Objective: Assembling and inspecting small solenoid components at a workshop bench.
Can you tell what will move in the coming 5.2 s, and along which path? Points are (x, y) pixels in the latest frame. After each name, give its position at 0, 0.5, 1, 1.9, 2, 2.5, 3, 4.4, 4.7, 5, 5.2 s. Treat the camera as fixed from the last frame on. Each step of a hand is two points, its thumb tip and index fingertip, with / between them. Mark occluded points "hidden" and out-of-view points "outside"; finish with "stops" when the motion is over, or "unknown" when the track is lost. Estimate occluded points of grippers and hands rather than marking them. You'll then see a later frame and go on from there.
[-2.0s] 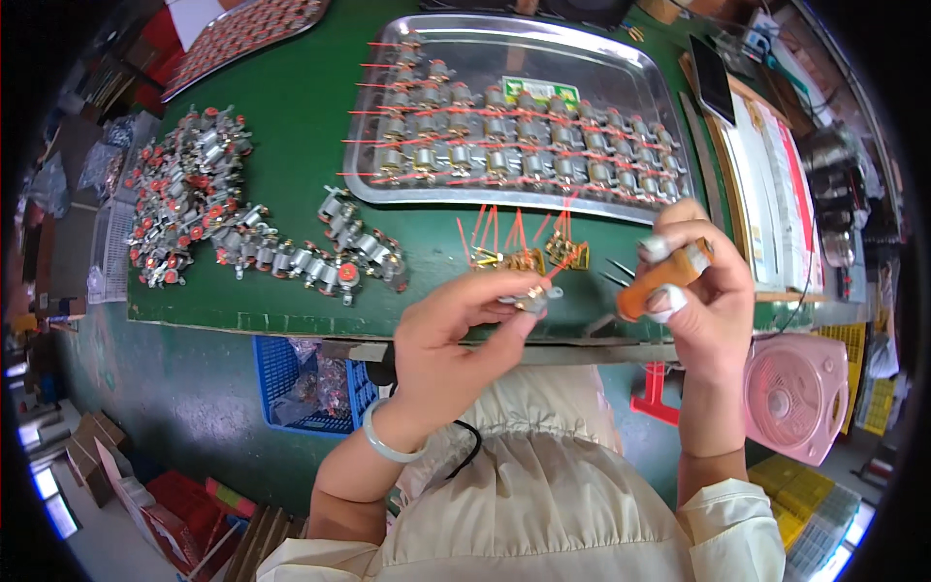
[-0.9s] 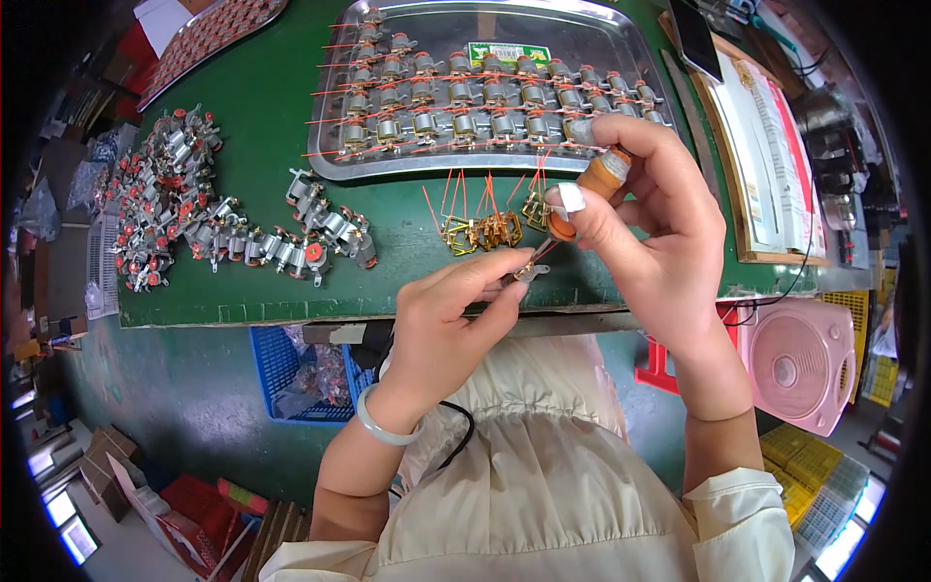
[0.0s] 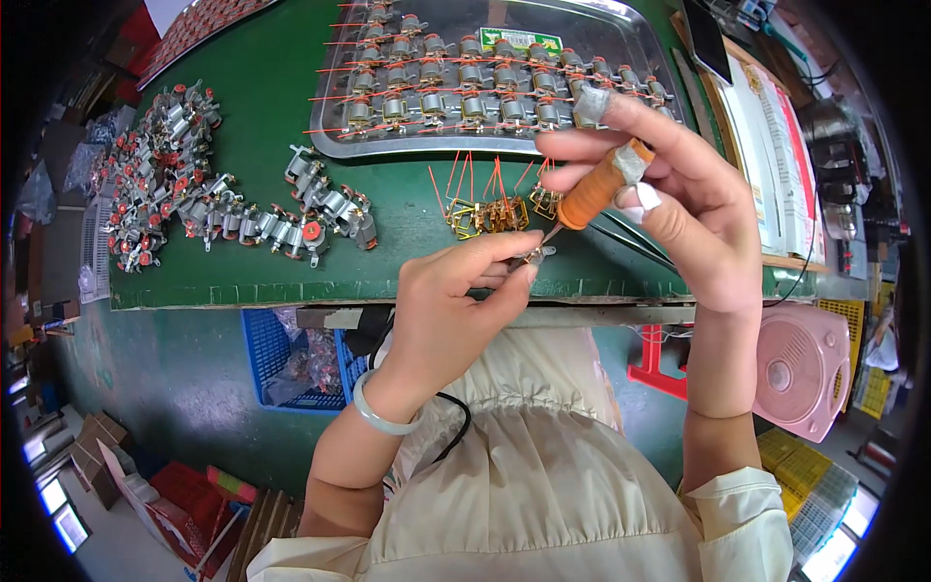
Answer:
orange-handled screwdriver: (596, 189) (596, 190) (598, 184) (644, 232) (644, 232) (627, 268) (594, 286) (649, 245) (637, 263) (666, 254) (670, 317)
small silver solenoid: (531, 256) (532, 252) (532, 257) (527, 253) (530, 252) (533, 230) (533, 215) (522, 200) (527, 194) (550, 213) (554, 217)
metal tweezers: (633, 240) (633, 240) (633, 240) (633, 240) (633, 240) (633, 240) (633, 240) (617, 225) (625, 223) (632, 215) (617, 263)
left hand: (527, 270)/(533, 230) (522, 272)/(531, 229) (529, 271)/(532, 232) (488, 230)/(522, 207) (490, 228)/(524, 206) (494, 216)/(514, 203) (511, 226)/(497, 210) (490, 213)/(490, 195) (505, 213)/(501, 201) (527, 230)/(518, 212) (532, 237)/(526, 217)
right hand: (628, 187)/(596, 92) (601, 170)/(608, 89) (602, 188)/(611, 118) (584, 215)/(560, 204) (578, 214)/(559, 205) (555, 264)/(565, 225) (536, 252)/(553, 219) (643, 252)/(651, 216) (629, 266)/(641, 209) (639, 264)/(651, 224) (630, 288)/(638, 243)

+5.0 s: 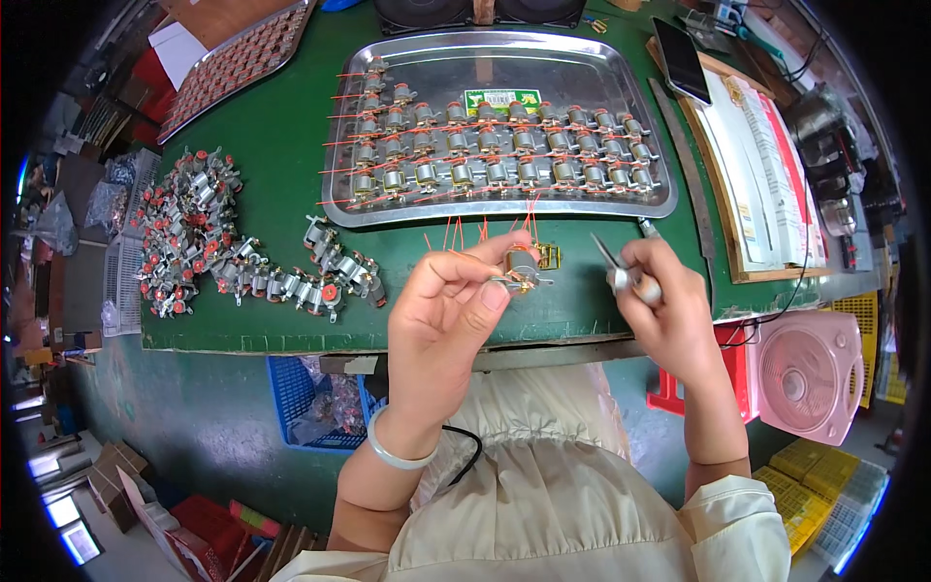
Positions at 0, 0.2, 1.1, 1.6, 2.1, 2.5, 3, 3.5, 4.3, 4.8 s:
orange-handled screwdriver: (646, 290) (643, 350) (648, 298) (506, 249) (452, 93) (455, 90) (420, 94) (393, 118) (424, 268) (465, 276)
small silver solenoid: (521, 271) (525, 273) (513, 256) (437, 218) (431, 91) (430, 92) hidden hidden (428, 93) (428, 93)
metal tweezers: (610, 258) (588, 307) (594, 273) (605, 275) (616, 277) stops
left hand: (501, 287)/(494, 272) (507, 293)/(501, 276) (511, 296)/(484, 250) (443, 267)/(386, 206) (330, 250)/(313, 228) (383, 306)/(352, 251) (368, 299)/(338, 256) (357, 298)/(349, 254) (383, 308)/(354, 275) (389, 300)/(380, 261)
right hand: (621, 301)/(628, 263) (607, 326)/(606, 287) (621, 303)/(616, 276) (498, 230)/(488, 196) (465, 94)/(452, 84) (467, 89)/(451, 81) (430, 94)/(425, 88) (389, 151)/(380, 127) (381, 326)/(402, 272) (436, 295)/(417, 265)

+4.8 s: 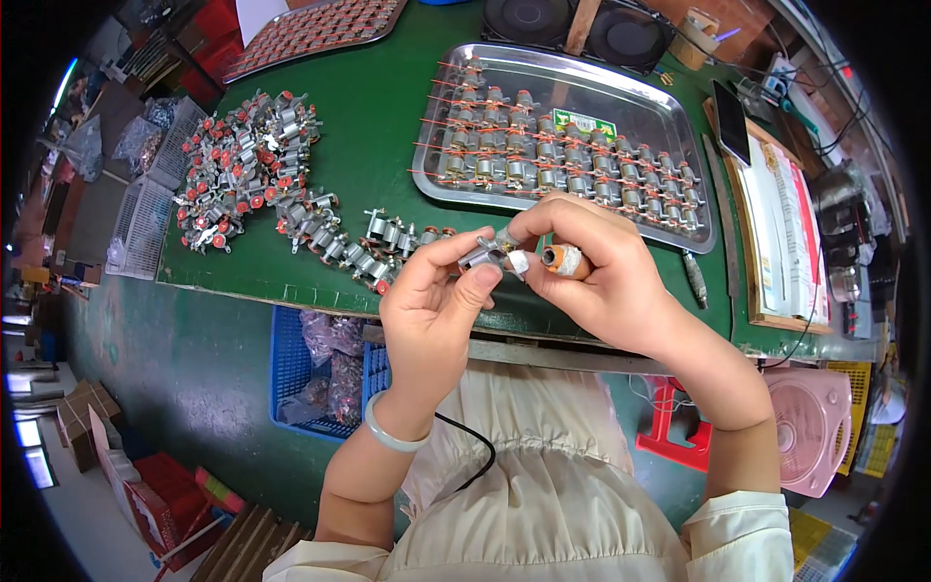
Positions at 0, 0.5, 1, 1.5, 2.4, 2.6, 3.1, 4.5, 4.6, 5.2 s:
orange-handled screwdriver: (564, 260) (582, 237) (601, 255) (591, 321) (705, 299) (706, 295) (696, 333) (724, 297) (711, 298) (655, 310)
small silver solenoid: (487, 255) (515, 258) (539, 256) (548, 271) (611, 317) (614, 320) (608, 318) (612, 311) (605, 303) (552, 284)
grey tape-wrapped hand tool: (695, 278) (695, 278) (695, 278) (695, 278) (692, 273) (690, 271) (657, 311) (672, 277) (678, 276) hidden
left hand: (487, 268)/(482, 233) (501, 268)/(499, 238) (523, 277)/(521, 252) (540, 279)/(527, 255) (605, 325)/(605, 309) (606, 323)/(606, 311) (597, 320)/(597, 310) (609, 320)/(605, 300) (602, 316)/(597, 281) (538, 281)/(542, 261)
right hand: (531, 273)/(526, 241) (542, 267)/(544, 257) (562, 262)/(556, 240) (584, 285)/(573, 252) (697, 297)/(708, 272) (707, 300)/(711, 272) (689, 327)/(680, 294) (690, 292)/(696, 288) (696, 294)/(704, 278) (638, 300)/(653, 256)

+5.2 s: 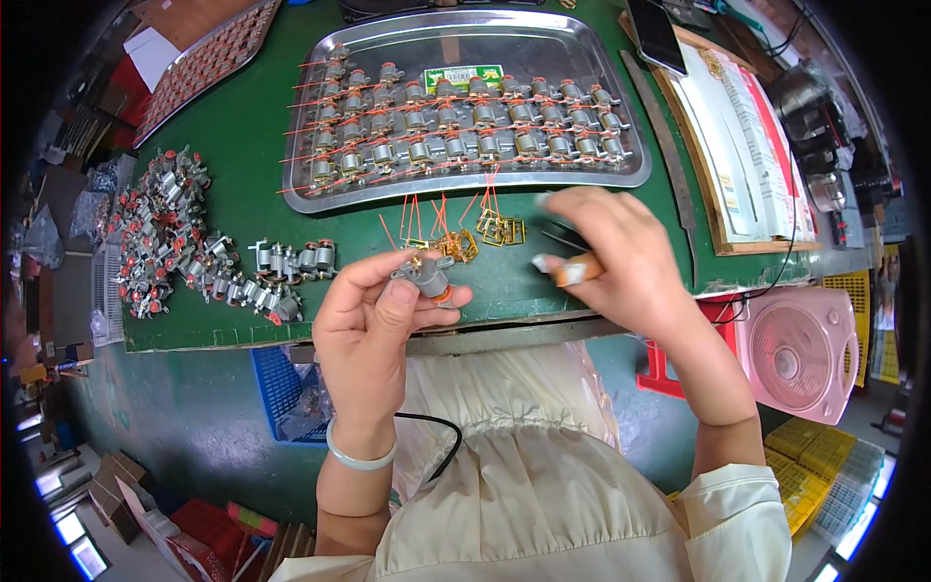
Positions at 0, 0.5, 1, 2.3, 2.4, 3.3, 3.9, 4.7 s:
orange-handled screwdriver: (579, 269) (613, 234) (583, 221) (529, 278) (530, 280) (531, 272) (523, 279) (615, 239)
small silver solenoid: (425, 276) (486, 268) (493, 250) (420, 215) (422, 216) (415, 224) (444, 239) (479, 258)
brass frame with red needle: hidden (528, 239) (502, 235) (431, 225) (433, 226) (415, 213) (447, 230) (486, 253)
left hand: (401, 280)/(411, 253) (467, 269)/(463, 242) (473, 245)/(468, 225) (393, 228)/(402, 188) (393, 227)/(400, 188) (401, 243)/(383, 199) unknown
right hand: (559, 260)/(560, 207) (545, 251)/(543, 181) (524, 246)/(517, 200) (527, 295)/(525, 254) (525, 296)/(524, 255) (541, 278)/(529, 274) (566, 243)/(519, 281) (603, 244)/(612, 174)

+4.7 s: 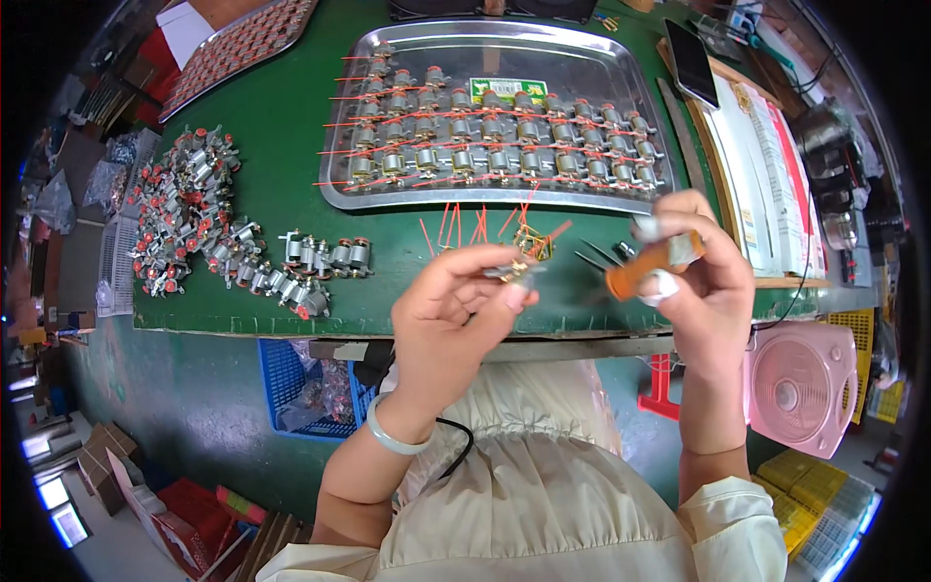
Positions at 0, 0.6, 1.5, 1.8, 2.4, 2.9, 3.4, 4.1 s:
orange-handled screwdriver: (650, 266) (606, 223) (603, 228) (600, 230) (593, 219) (603, 239) (606, 248) (644, 267)
small silver solenoid: (518, 271) (540, 289) stops
brass frame with red needle: (525, 266) (543, 288) (545, 294) (544, 293) (546, 291) (547, 295) (547, 294) (530, 292)
left hand: (508, 286)/(500, 241) (535, 306)/(538, 271) (538, 308)/(540, 279) (539, 307)/(541, 278) (541, 306)/(542, 274) (541, 307)/(543, 277) (541, 307)/(543, 275) (507, 269)/(538, 250)
right hand: (638, 270)/(652, 204) (606, 237)/(616, 152) (602, 234)/(603, 156) (587, 232)/(601, 156) (599, 223)/(599, 146) (605, 235)/(607, 158) (587, 210)/(628, 232) (589, 259)/(575, 242)

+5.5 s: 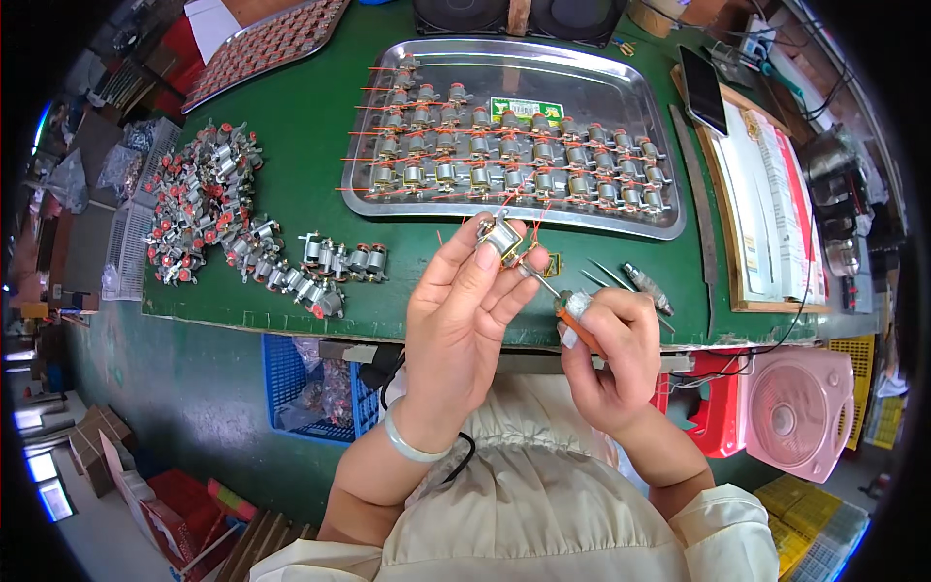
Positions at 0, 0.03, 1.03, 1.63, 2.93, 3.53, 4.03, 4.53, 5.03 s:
orange-handled screwdriver: (579, 326) (579, 326) (563, 308) (571, 316) (599, 290) (601, 295) (604, 299) (626, 307) (634, 351)
small silver solenoid: (500, 237) (500, 237) (488, 236) (482, 235) (527, 265) (535, 268) (538, 270) (532, 262) (554, 272)
metal tweezers: (617, 284) (617, 284) (617, 284) (617, 284) (617, 284) (617, 284) (617, 284) (603, 288) (594, 308)
brass frame with red needle: (511, 249) (511, 249) (500, 242) (492, 245) (526, 272) (531, 275) (532, 278) (529, 269) (553, 283)
left hand: (479, 249)/(490, 212) (478, 250)/(488, 213) (468, 249)/(474, 211) (458, 248)/(470, 214) (492, 266)/(495, 243) (503, 276)/(498, 253) (508, 275)/(508, 251) (500, 270)/(513, 256) (535, 293)/(534, 271)
right hand: (571, 332)/(578, 305) (571, 330)/(578, 300) (566, 327)/(572, 286) (563, 327)/(577, 281) (544, 295)/(545, 269) (547, 305)/(547, 275) (552, 303)/(552, 279) (631, 311)/(631, 280) (603, 329)/(605, 298)

